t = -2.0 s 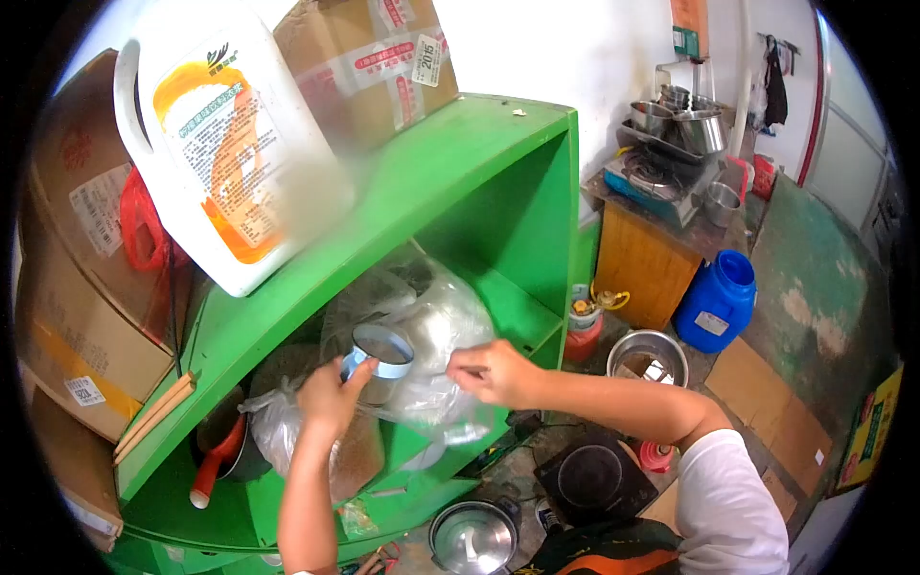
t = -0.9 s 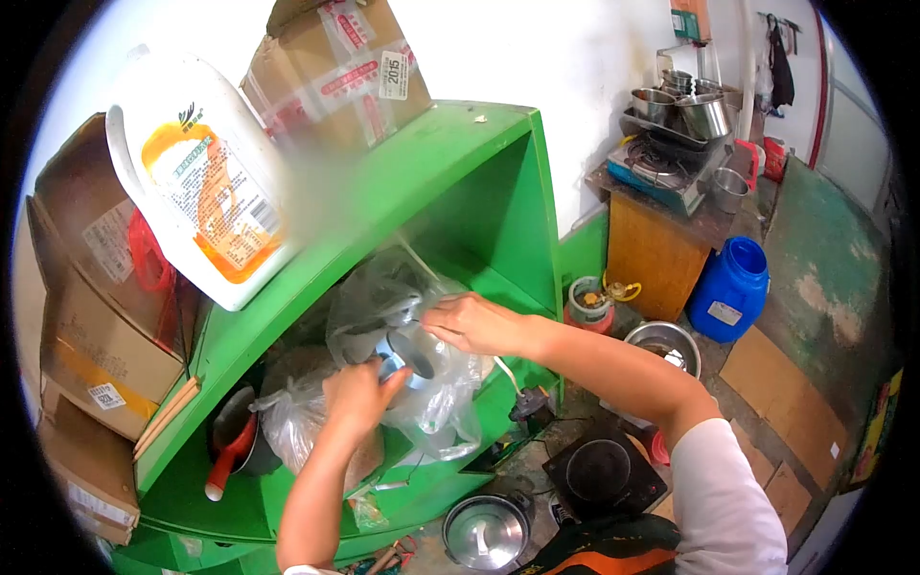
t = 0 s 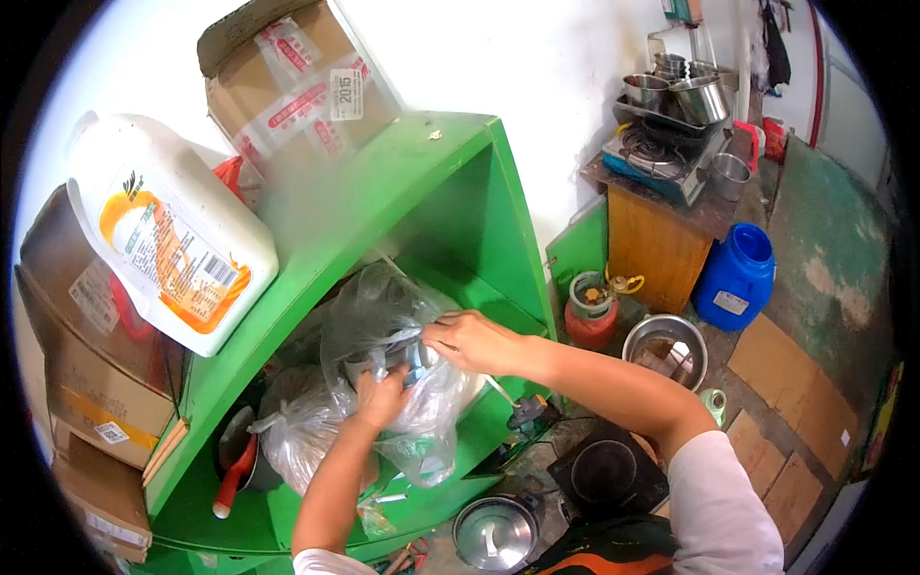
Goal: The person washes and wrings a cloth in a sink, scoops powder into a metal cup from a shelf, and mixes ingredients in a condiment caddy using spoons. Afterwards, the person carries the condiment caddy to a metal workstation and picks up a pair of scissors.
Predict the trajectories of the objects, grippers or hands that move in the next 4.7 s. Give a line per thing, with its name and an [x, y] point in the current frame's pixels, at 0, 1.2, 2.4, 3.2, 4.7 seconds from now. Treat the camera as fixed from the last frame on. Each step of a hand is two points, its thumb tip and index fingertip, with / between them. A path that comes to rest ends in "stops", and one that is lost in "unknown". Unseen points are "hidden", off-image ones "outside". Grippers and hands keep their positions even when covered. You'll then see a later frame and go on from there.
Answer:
metal seasoning cup with light blue rim: [401, 361] [373, 385] [397, 376] [395, 402] [326, 416]
clear plastic bag of white powder: [402, 359] [357, 386] [370, 354] [352, 375] [352, 388]
left hand: [416, 385]/[404, 371] [341, 402]/[351, 414] [355, 373]/[362, 390] [362, 387]/[361, 404] [294, 429]/[310, 435]
right hand: [430, 346]/[435, 341] [414, 400]/[398, 356] [392, 332]/[379, 345] [400, 373]/[388, 369] [423, 432]/[412, 393]

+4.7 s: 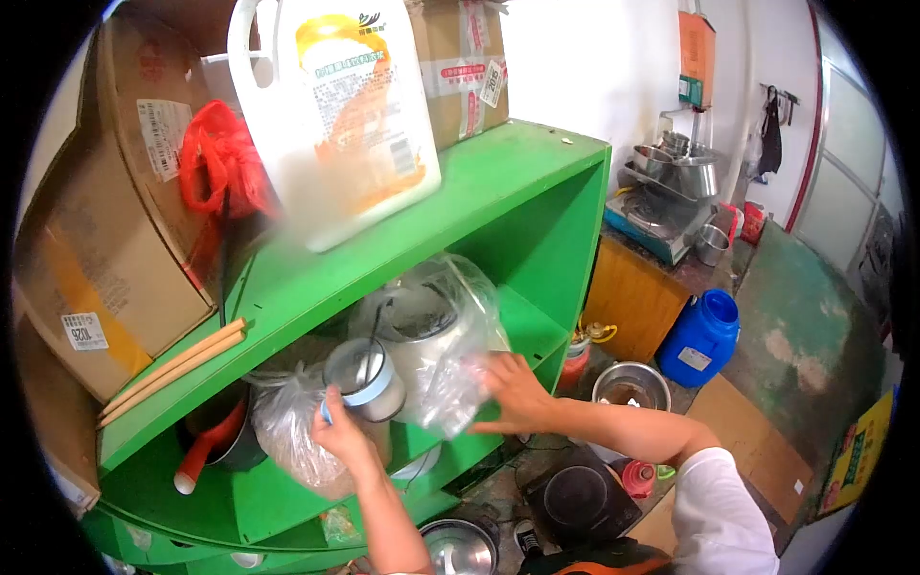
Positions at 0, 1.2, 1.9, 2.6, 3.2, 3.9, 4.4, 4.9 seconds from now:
metal seasoning cup with light blue rim: [365, 379] [596, 496] hidden hidden hidden hidden hidden hidden
clear plastic bag of white powder: [434, 338] [542, 361] hidden hidden hidden hidden hidden hidden
left hand: [330, 387]/[345, 397] [577, 516]/[566, 507] unknown
right hand: [474, 403]/[471, 362] [679, 451]/[656, 440] unknown

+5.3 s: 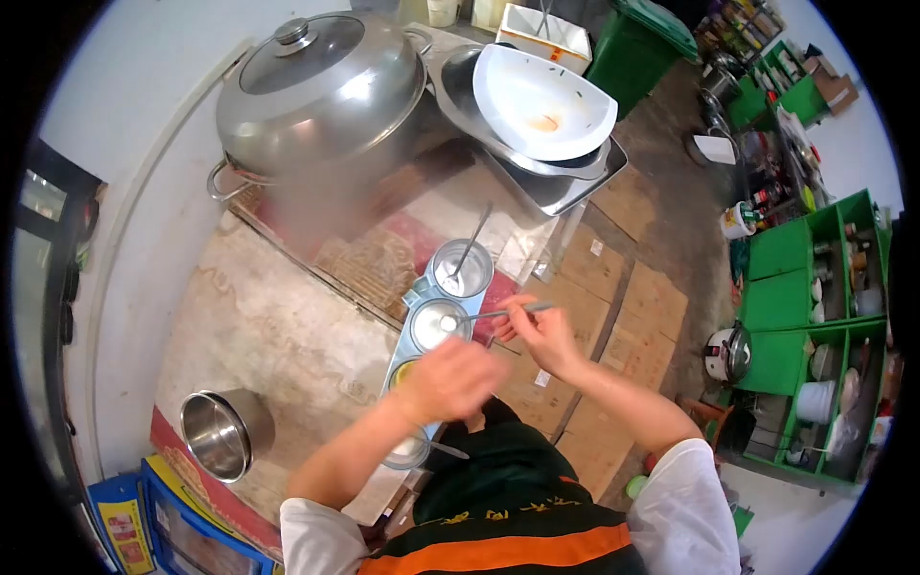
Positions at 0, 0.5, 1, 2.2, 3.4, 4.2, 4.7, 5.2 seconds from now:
long metal spoon: [489, 315] [452, 320] [459, 323] [450, 333] [481, 316] [460, 330] [474, 325] [484, 322]
left hand: [486, 381]/[501, 366] [493, 446]/[520, 434] [489, 451]/[493, 441] [402, 349]/[404, 338] [417, 339]/[418, 329] [413, 336]/[418, 327] [420, 347]/[423, 339] [433, 347]/[436, 342]
right hand: [515, 308]/[505, 309] [486, 354]/[464, 340] [480, 333]/[473, 324] [494, 359]/[473, 351] [510, 311]/[496, 313] [483, 332]/[476, 327] [501, 313]/[489, 316] [508, 316]/[497, 313]

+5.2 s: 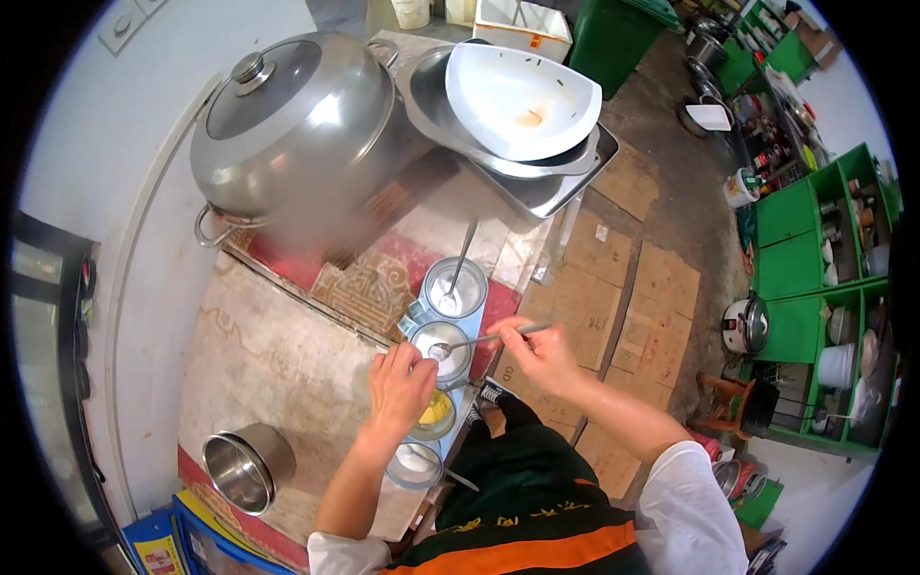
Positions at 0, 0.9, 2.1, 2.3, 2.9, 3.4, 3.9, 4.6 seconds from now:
metal seasoning cup with light blue rim: [414, 464] [414, 464] [414, 464] [414, 464] [414, 464] [407, 466] [404, 464] [493, 395]
light blue condiment caddy: [440, 379] [440, 379] [435, 380] [434, 380] [435, 383] [444, 380] [463, 387] [559, 338]
long metal spoon: [483, 339] [472, 359] [472, 359] [472, 359] [472, 359] [472, 361] [499, 385] [628, 345]
long metal spoon: [461, 259] [480, 274] [439, 263] [439, 263] [439, 263] [439, 312] [495, 363] [710, 289]
left hand: [432, 373]/[434, 368] [508, 393]/[505, 374] [374, 321]/[367, 302] [328, 420]/[319, 410] [362, 536]/[345, 531] [430, 466]/[392, 459] [427, 465]/[382, 458] [523, 404]/[476, 369]
right hand: [503, 336]/[493, 334] [515, 309]/[505, 297] [483, 293]/[475, 242] [474, 312]/[448, 242] [463, 319]/[433, 257] [485, 307]/[448, 249] [514, 346]/[506, 293] [658, 284]/[649, 278]

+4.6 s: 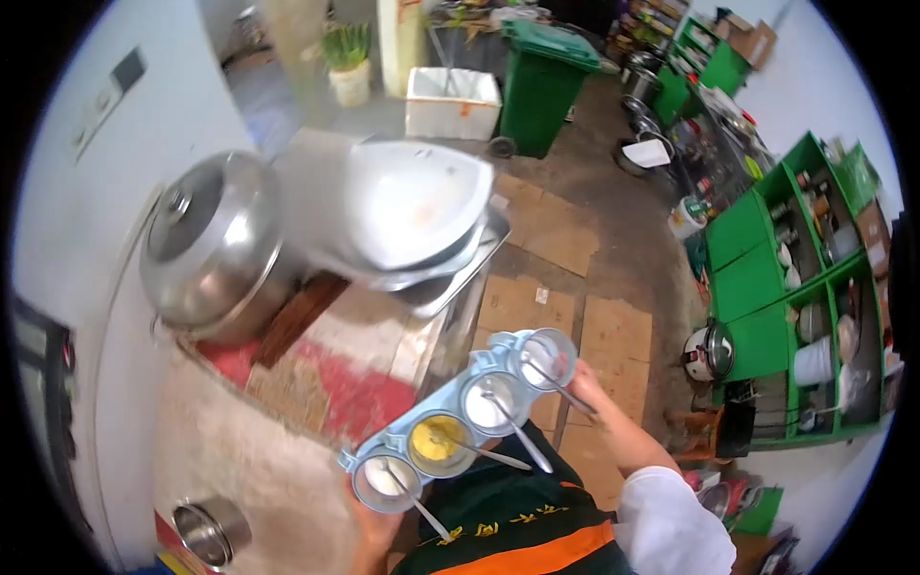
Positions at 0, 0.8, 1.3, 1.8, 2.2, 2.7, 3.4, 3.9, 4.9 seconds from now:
metal seasoning cup with light blue rim: [385, 482] [556, 105] [472, 40] [336, 27] [290, 20] [256, 17] [277, 4] outside outside
light blue condiment caddy: [463, 423] [619, 107] [513, 26] [361, 18] [315, 7] [277, 7] outside outside outside
long metal spoon: [517, 430] [647, 127] [540, 33] [375, 13] [328, 1] [286, 1] outside outside outside
long metal spoon: [559, 388] [672, 92] [548, 8] outside outside outside outside outside outside
left hand: [415, 488]/[362, 461] [541, 119]/[536, 119] [462, 50]/[455, 50] [337, 44]/[333, 47] [286, 35]/[283, 39] [255, 24]/[253, 25] [273, 9]/[275, 10] [290, 2]/[291, 2] [298, 1]/[298, 1]
right hand: [557, 362]/[549, 357] [670, 138]/[662, 140] [559, 34]/[553, 37] [392, 13]/[389, 16] outside [302, 2]/[302, 4] outside outside outside

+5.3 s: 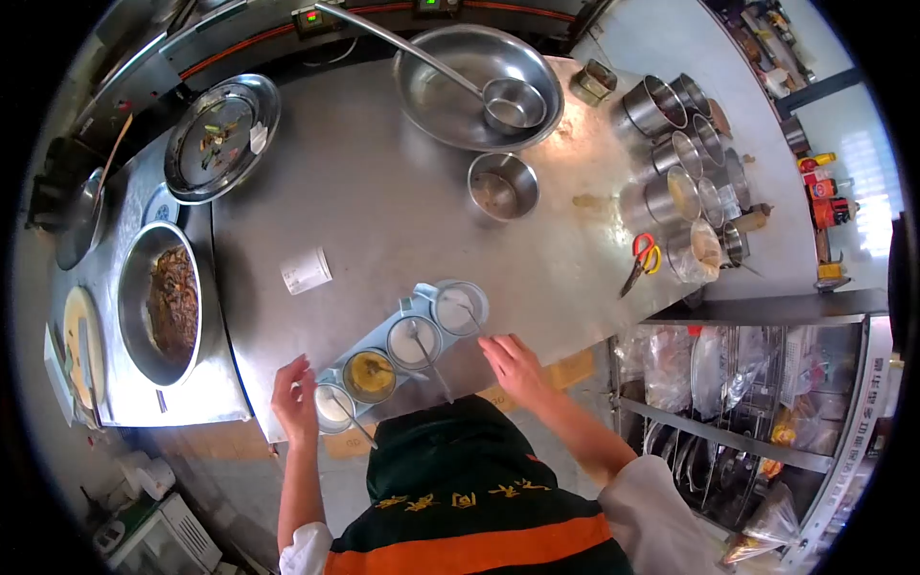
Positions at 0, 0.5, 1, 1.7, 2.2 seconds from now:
long metal spoon: [474, 321] [486, 304] [473, 318] [469, 314] [481, 307]
left hand: [308, 374]/[303, 359] [346, 384]/[347, 368] [399, 314]/[412, 295] [422, 309]/[428, 296] [421, 306]/[430, 289]
right hand: [488, 358]/[487, 348] [496, 303]/[493, 306] [490, 321]/[491, 322] [469, 328]/[473, 320] [484, 310]/[484, 312]

